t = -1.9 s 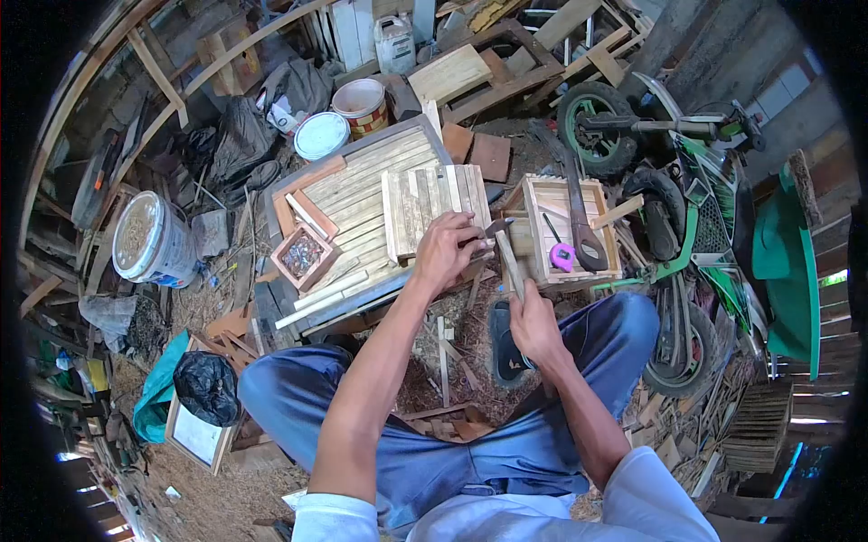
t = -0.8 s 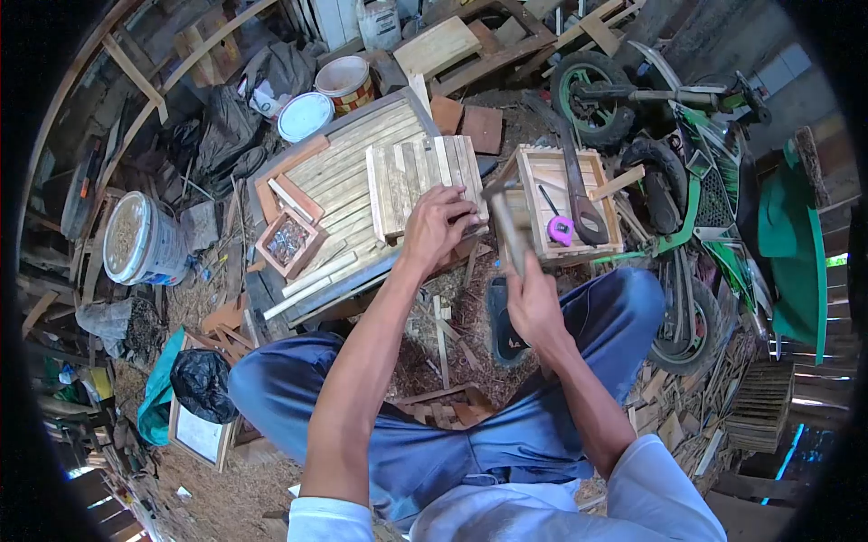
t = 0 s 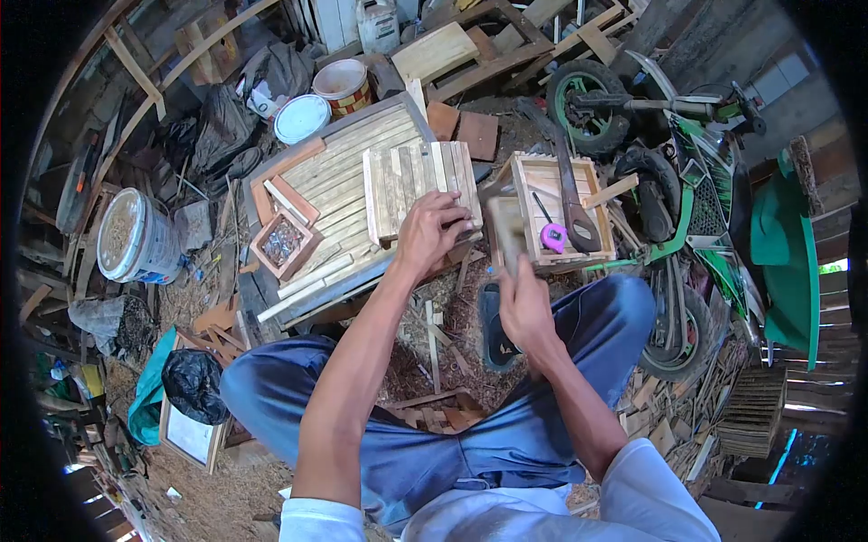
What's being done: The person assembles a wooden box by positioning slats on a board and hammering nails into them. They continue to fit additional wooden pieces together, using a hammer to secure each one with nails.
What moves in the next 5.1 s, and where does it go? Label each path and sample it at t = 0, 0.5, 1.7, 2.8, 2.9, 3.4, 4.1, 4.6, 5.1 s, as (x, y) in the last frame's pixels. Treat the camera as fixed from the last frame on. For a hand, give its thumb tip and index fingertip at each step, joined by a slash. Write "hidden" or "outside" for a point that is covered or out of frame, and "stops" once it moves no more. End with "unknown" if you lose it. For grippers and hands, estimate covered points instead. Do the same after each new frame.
wooden-handled hammer: (511, 247) (508, 246) (493, 253) (497, 249) (515, 239) (519, 241) (510, 244) (506, 236) (494, 247)
left hand: (468, 225)/(466, 213) (466, 223)/(465, 214) (465, 227)/(463, 215) (465, 219)/(463, 206) (464, 225)/(462, 212) (464, 222)/(465, 207) (471, 210)/(448, 142) stops

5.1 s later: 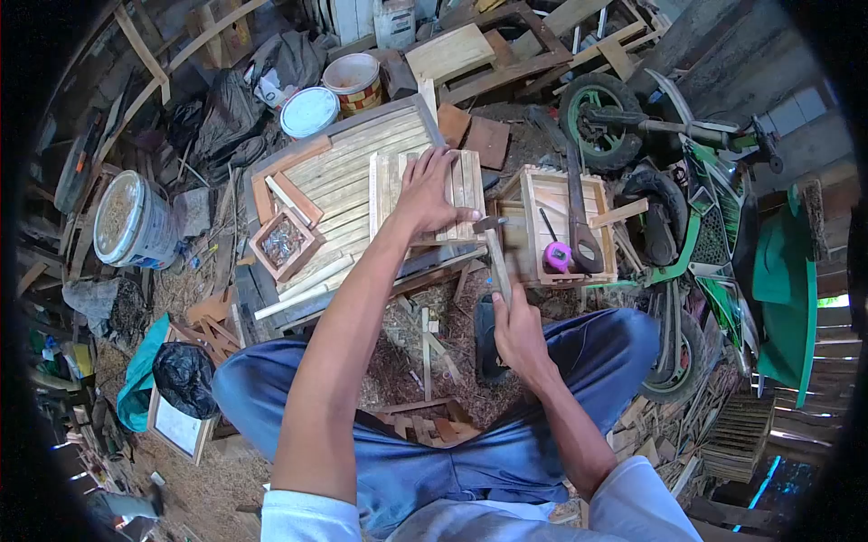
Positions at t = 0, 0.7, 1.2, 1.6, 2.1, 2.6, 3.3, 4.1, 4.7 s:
wooden-handled hammer: (499, 268) (500, 264) (503, 266) (513, 264) (507, 236) (499, 234) (505, 230) (523, 260) (515, 265)
left hand: (477, 223)/(454, 152) (477, 219)/(452, 149) (477, 220)/(454, 153) (478, 221)/(452, 155) (472, 224)/(455, 154) (473, 227)/(456, 157) (471, 224)/(455, 155) (475, 180)/(451, 150) (509, 165)/(483, 156)
right hand: (502, 295)/(510, 296) (500, 292)/(508, 291) (499, 298)/(510, 296) (504, 294)/(508, 295) (484, 253)/(497, 243) (476, 245)/(492, 231) (491, 245)/(495, 245) (511, 280)/(511, 284) (504, 283)/(506, 288)

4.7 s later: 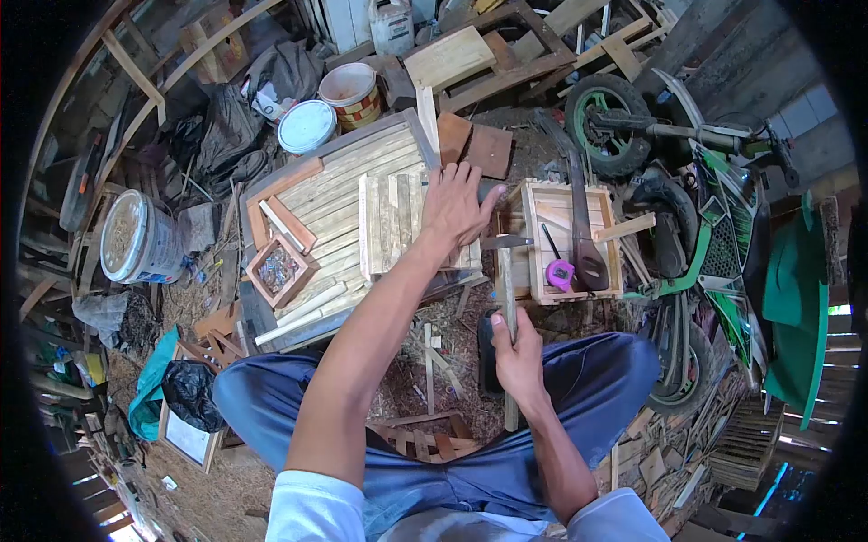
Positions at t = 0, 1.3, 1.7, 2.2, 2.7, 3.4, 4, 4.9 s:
left hand: (502, 187)/(476, 177) (490, 187)/(473, 176) (487, 187)/(471, 178) stops
right hand: (496, 316)/(498, 318) (494, 320)/(494, 339) (505, 315)/(504, 336) (492, 320)/(497, 337) (495, 317)/(501, 337) (511, 308)/(519, 324) (500, 324)/(512, 324) (497, 326)/(508, 329)

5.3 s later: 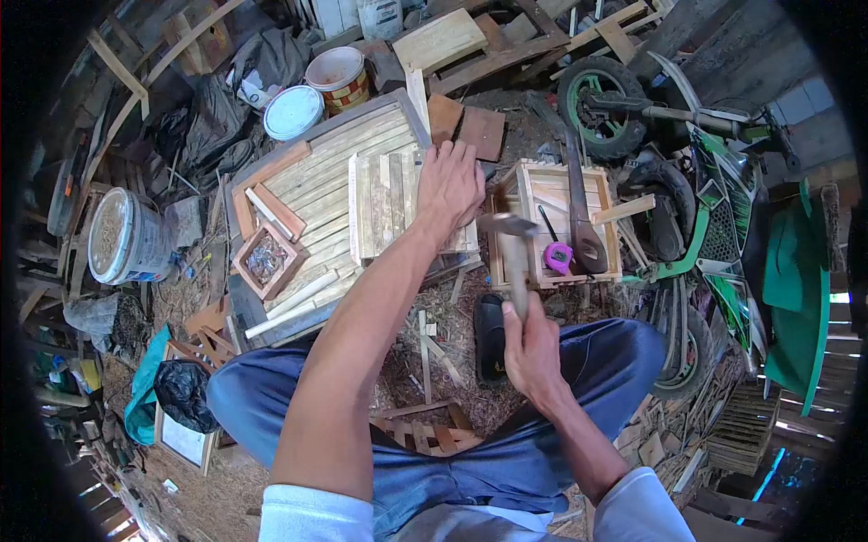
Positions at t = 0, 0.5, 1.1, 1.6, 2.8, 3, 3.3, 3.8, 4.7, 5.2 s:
wooden-handled hammer: (517, 280) (506, 282) (493, 292) (493, 295) (340, 263) (340, 285) (337, 295) (330, 277) stops
left hand: (477, 165)/(469, 159) (477, 165)/(471, 159) (477, 166)/(470, 158) (476, 166)/(471, 157) (323, 309)/(316, 290) (321, 328)/(311, 305) (344, 320)/(340, 299) (462, 222)/(414, 157) (458, 223)/(413, 163) (461, 223)/(412, 164)
right hand: (507, 307)/(517, 311) (504, 310)/(513, 312) (500, 317)/(515, 315) (498, 314)/(512, 304) (335, 316)/(333, 282) (344, 323)/(346, 306) (455, 240)/(480, 229) (481, 247)/(479, 237) (463, 246)/(463, 230) (457, 247)/(464, 245)

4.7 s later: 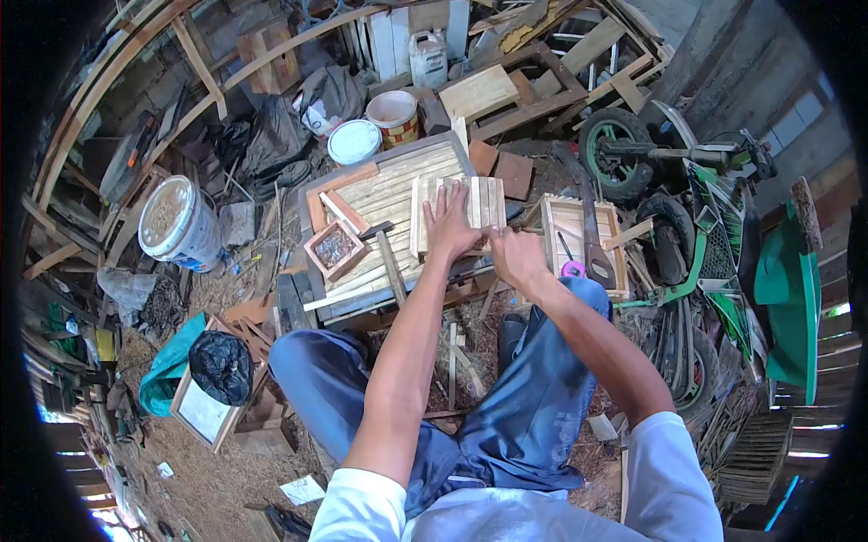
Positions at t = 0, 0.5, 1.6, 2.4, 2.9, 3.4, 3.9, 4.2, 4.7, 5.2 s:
wooden-handled hammer: (392, 264) (392, 264) (392, 264) (392, 264) (392, 264) (392, 264) (392, 264) (392, 264) (393, 272) (442, 254)
left hand: (495, 231)/(463, 185) (497, 230)/(462, 186) (495, 234)/(462, 187) (498, 237)/(462, 187) (498, 236)/(464, 189) (496, 239)/(464, 188) (495, 239)/(465, 190) (469, 261)/(464, 226) (400, 294)/(400, 299) (448, 293)/(448, 287)
right hand: (498, 244)/(498, 234) (493, 246)/(499, 247) (493, 245)/(499, 238) (496, 249)/(503, 239) (496, 246)/(502, 245) (504, 246)/(505, 239) (500, 242)/(499, 237) (512, 235)/(510, 228) (414, 310)/(423, 292) (447, 307)/(457, 275)

